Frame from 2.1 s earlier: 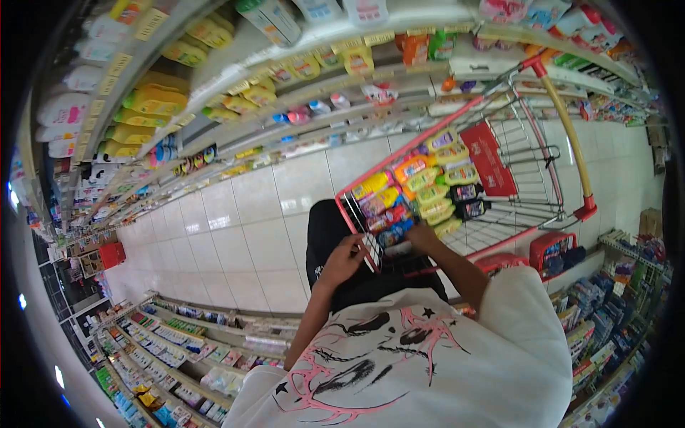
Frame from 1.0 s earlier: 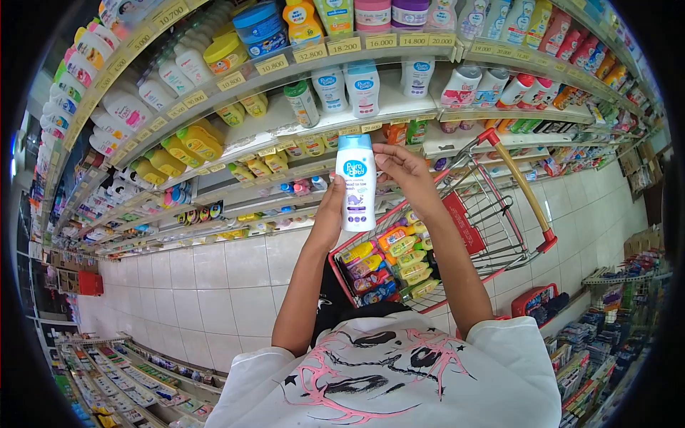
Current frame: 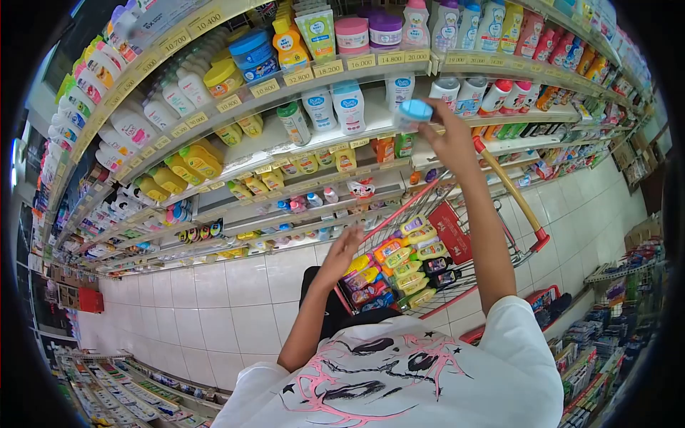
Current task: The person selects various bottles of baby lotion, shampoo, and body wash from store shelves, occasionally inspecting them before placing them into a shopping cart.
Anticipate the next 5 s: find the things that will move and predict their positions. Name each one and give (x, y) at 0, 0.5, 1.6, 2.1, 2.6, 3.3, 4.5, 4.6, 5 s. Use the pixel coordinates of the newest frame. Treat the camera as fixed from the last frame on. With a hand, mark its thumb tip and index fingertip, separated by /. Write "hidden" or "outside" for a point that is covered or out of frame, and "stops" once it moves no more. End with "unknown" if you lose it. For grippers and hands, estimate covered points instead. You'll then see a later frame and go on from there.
white baby wash bottle with blue cap: (411, 116) (410, 104) (406, 111) (405, 96) (404, 97) (405, 97) hidden hidden (406, 99)
left hand: (359, 234)/(362, 227) (397, 154)/(385, 136) (406, 102)/(396, 91) (412, 111)/(398, 104) (411, 110)/(397, 105) (411, 112)/(397, 103) (395, 287)/(392, 285) (403, 282)/(399, 282) (404, 280)/(399, 285)
right hand: (418, 126)/(425, 103) (414, 105)/(418, 86) (451, 275)/(453, 280) (455, 273)/(456, 279) (455, 274)/(456, 279) (455, 275)/(456, 282) (452, 276)/(453, 283) stops

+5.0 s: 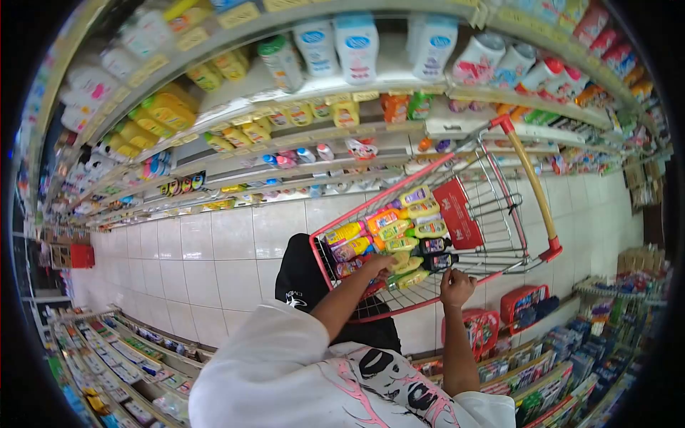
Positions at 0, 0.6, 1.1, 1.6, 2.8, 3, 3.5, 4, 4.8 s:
small yellow bottle with green cap: (398, 260) (309, 214) (202, 161) (215, 85) (233, 76) stops
small yellow bottle with green cap: (408, 265) hidden hidden hidden hidden hidden (412, 262) (402, 260) (212, 124)
left hand: (397, 259)/(391, 264) (307, 241)/(296, 233) (207, 197)/(202, 184) (204, 204)/(205, 190) (206, 216)/(211, 210) (220, 219)/(224, 213) (241, 264)/(242, 261) (284, 276)/(284, 269) (226, 221)/(231, 213)
right hand: (449, 269)/(450, 277) (314, 227)/(320, 210) (210, 160)/(212, 157) (206, 97)/(219, 79) (229, 115)/(240, 110) (334, 207)/(342, 203) (400, 261)/(411, 266) (398, 257)/(399, 258) (210, 140)/(222, 125)

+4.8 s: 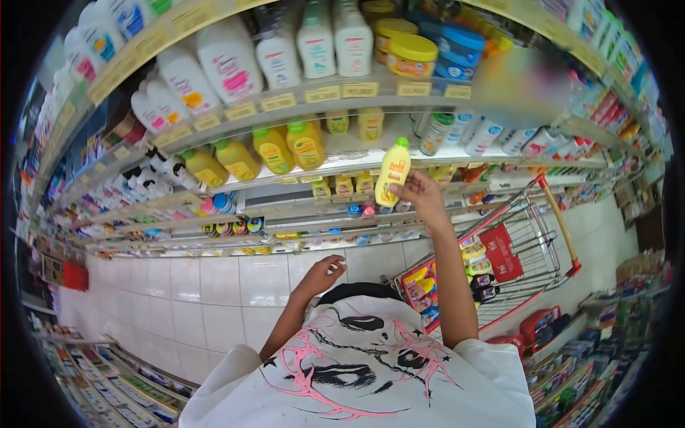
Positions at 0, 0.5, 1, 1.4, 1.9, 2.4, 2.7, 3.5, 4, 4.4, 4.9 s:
small yellow bottle with green cap: (393, 173) (374, 129) (377, 136) (374, 134) stops
small yellow bottle with green cap: (467, 308) (467, 308) (467, 308) (467, 308) (467, 308) (468, 308) (467, 308) (425, 240) (387, 150) (377, 143) (378, 143)
left hand: (345, 268)/(343, 261) (311, 275)/(309, 271) (307, 270)/(304, 266) (313, 272)/(310, 268) (317, 292)/(317, 291) (312, 331)/(315, 328) (370, 316)/(366, 312) (345, 266)/(342, 259) (303, 281)/(301, 276) (302, 284)/(300, 279) unknown
right hand: (392, 188)/(393, 175) (377, 138)/(381, 124) (381, 154)/(388, 144) (379, 151)/(386, 143) (427, 190)/(433, 188) (462, 311)/(463, 306) (463, 303)/(462, 303) (424, 249)/(430, 233) (377, 155)/(390, 135) (367, 149)/(378, 130) (372, 149)/(382, 129)

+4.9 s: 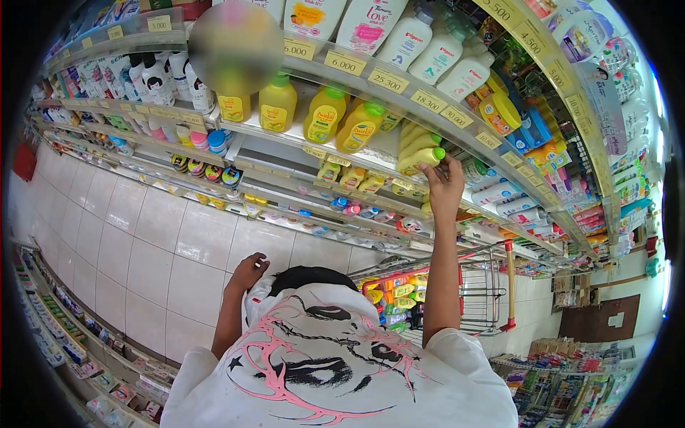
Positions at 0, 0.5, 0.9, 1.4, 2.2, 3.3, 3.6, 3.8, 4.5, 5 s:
small yellow bottle with green cap: (402, 303) (402, 303) (402, 303) (402, 303) (402, 303) (402, 303) (402, 303) (402, 303) (404, 300) (422, 298)
right hand: (422, 166)/(437, 152) (422, 159)/(437, 152) (418, 165)/(436, 155) (414, 169)/(426, 161) (414, 166)/(426, 158) (425, 218)/(423, 225) (399, 304)/(401, 305) (386, 332)/(390, 329) (405, 300)/(401, 300) (437, 302)/(452, 287)

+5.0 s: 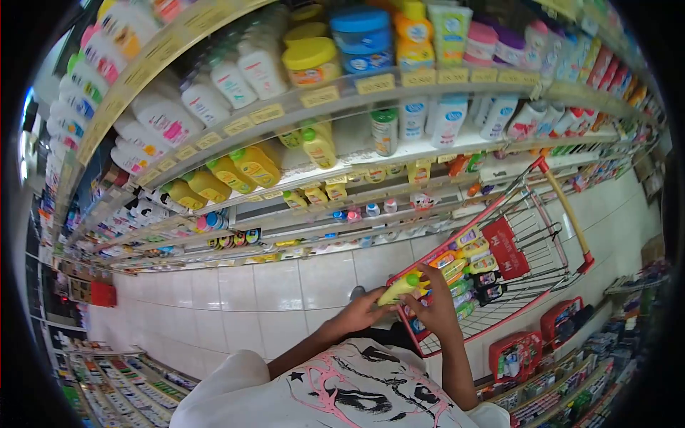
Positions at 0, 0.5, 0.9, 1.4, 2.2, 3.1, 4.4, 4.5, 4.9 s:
small yellow bottle with green cap: (400, 289) (255, 181) (263, 161) (281, 148) (288, 142) stops
small yellow bottle with green cap: (453, 269) (453, 269) (453, 269) (453, 269) (453, 269) (453, 269) (334, 246) (313, 219) (301, 157)
left hand: (393, 309)/(395, 292) (273, 281)/(268, 263) (270, 300)/(269, 290) (274, 296)/(274, 287) (274, 296)/(274, 287) (310, 323)/(310, 323) (312, 269)/(310, 240) (291, 249)/(277, 218) (279, 272)/(277, 253)
right hand: (408, 291)/(422, 269) (268, 190)/(256, 170) (267, 163)/(258, 149) (278, 150)/(278, 136) (285, 176)/(273, 162) (459, 283)/(463, 286) (311, 249)/(326, 212) (292, 229)/(294, 200) (273, 166)/(279, 146)

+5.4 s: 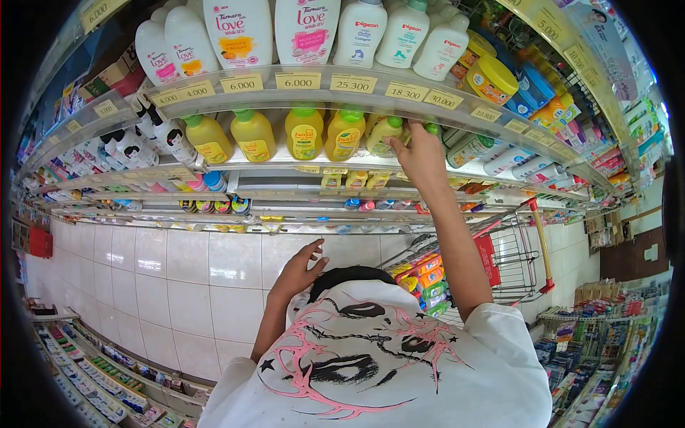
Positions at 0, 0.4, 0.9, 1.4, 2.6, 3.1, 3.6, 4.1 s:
large yellow bottle with green and red label: (466, 272) (466, 272) (466, 272) (466, 272) (451, 275) (443, 206) (428, 188) (438, 189)
left hand: (327, 261)/(322, 240) (321, 267)/(318, 248) (354, 273)/(354, 263) (308, 335)/(306, 335) (481, 295)/(473, 280) (435, 249)/(424, 229) (428, 207)/(425, 189) (438, 189)/(427, 183)
right hand: (390, 138)/(404, 117) (398, 162)/(407, 140) (427, 299)/(431, 291) (454, 284)/(450, 281) (511, 269)/(507, 265) (480, 225)/(486, 212) (451, 193)/(457, 181) (451, 193)/(456, 185)

